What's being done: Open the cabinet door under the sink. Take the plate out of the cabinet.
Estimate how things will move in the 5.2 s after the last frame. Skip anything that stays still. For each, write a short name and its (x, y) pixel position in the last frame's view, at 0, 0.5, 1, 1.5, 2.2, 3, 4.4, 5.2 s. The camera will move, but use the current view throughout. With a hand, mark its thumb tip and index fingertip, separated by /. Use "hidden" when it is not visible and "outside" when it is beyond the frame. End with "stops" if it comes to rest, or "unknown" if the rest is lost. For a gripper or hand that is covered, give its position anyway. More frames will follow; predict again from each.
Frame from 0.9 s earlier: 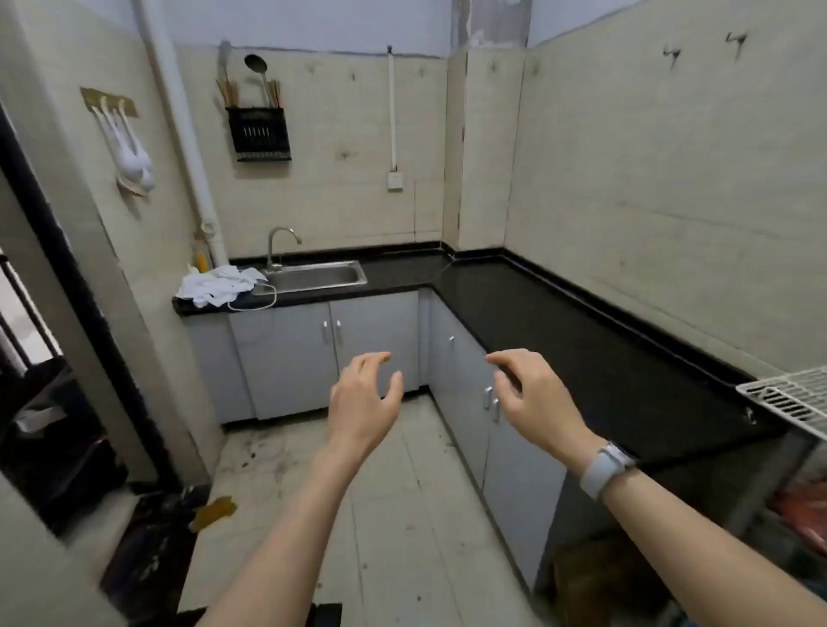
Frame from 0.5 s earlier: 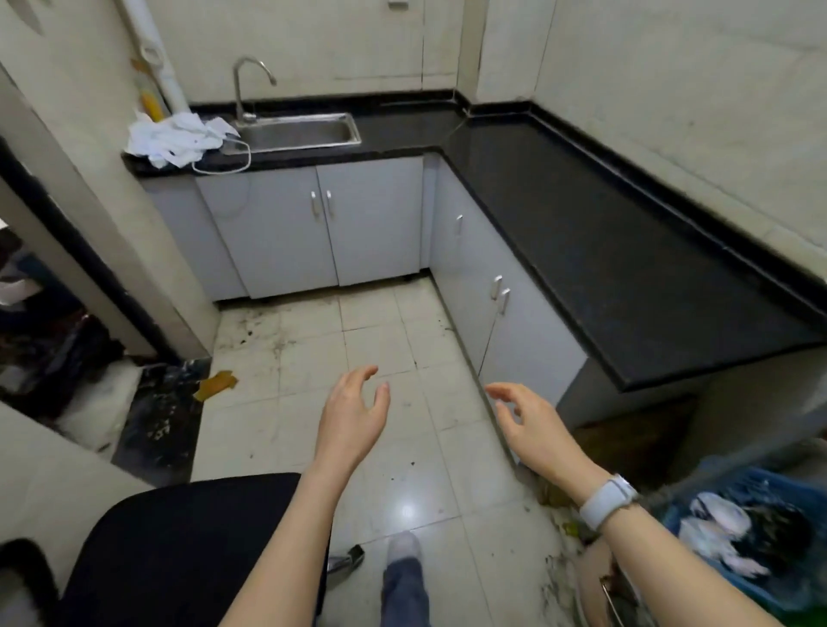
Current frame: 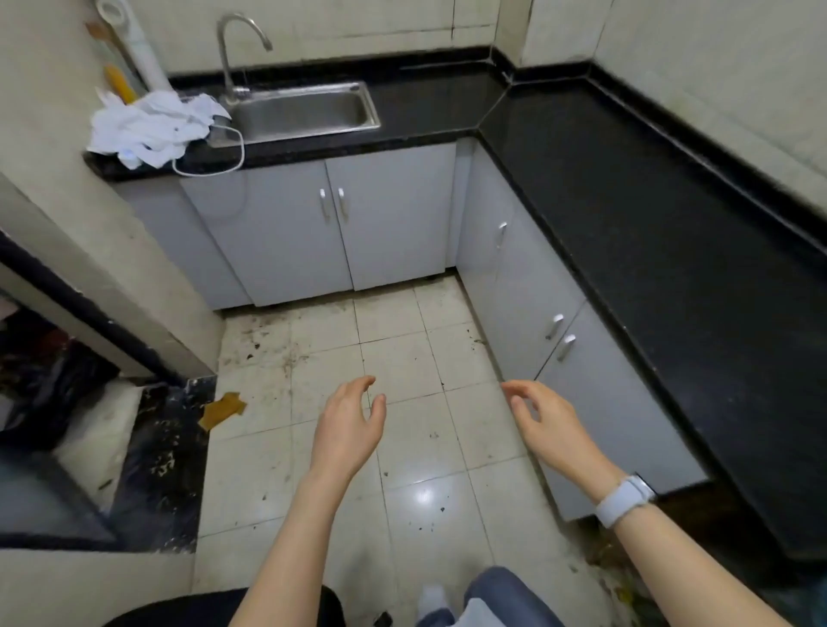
grey cabinet door: (483, 237) (483, 237) (483, 237) (483, 237) (490, 220) (444, 187) (428, 202) (428, 202)
white plate with red patterned rim: hidden hidden hidden hidden hidden (484, 163) (520, 229) (454, 194)
left hand: (380, 398)/(372, 379) (398, 241)/(391, 238) (424, 163)/(422, 164) (469, 172)/(475, 177) (500, 228)/(498, 233) (426, 174)/(434, 167) (472, 244)/(490, 233) (441, 203)/(448, 205)
right hand: (515, 401)/(499, 388) (482, 243)/(475, 242) (479, 176)/(477, 184) (486, 197)/(487, 202) (517, 233)/(528, 259) (411, 214)/(415, 205) (507, 240)/(511, 244) (446, 240)/(448, 240)

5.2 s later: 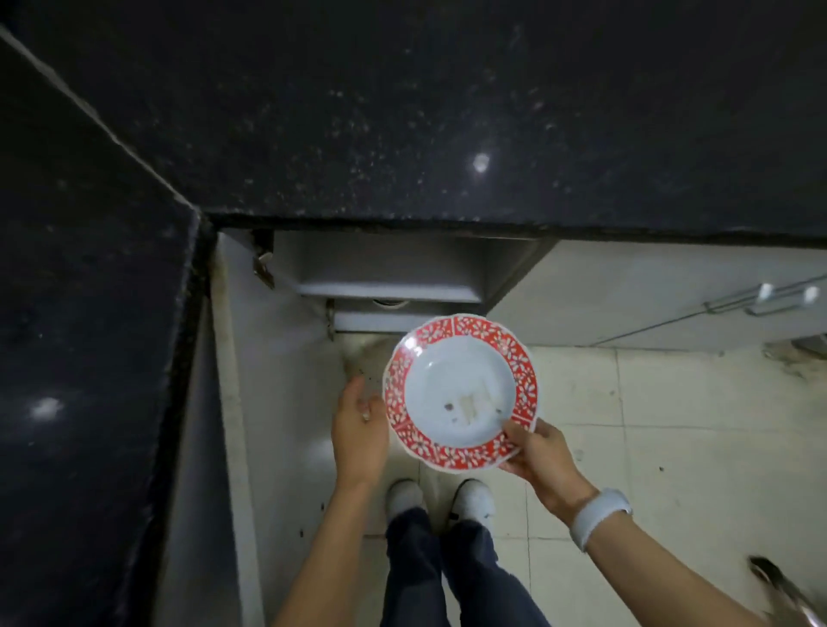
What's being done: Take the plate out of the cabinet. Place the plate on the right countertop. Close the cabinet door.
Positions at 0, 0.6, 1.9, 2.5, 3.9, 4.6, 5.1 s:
grey cabinet door: (274, 427) (274, 427) (274, 427) (274, 427) (274, 427) (274, 427) (293, 376)
white plate with red patterned rim: (460, 392) outside outside outside hidden hidden hidden
left hand: (379, 400)/(364, 375) (732, 311)/(759, 291) outside outside outside outside outside
right hand: (504, 426)/(501, 420) outside outside outside outside (439, 616)/(379, 614) (273, 573)/(244, 551)

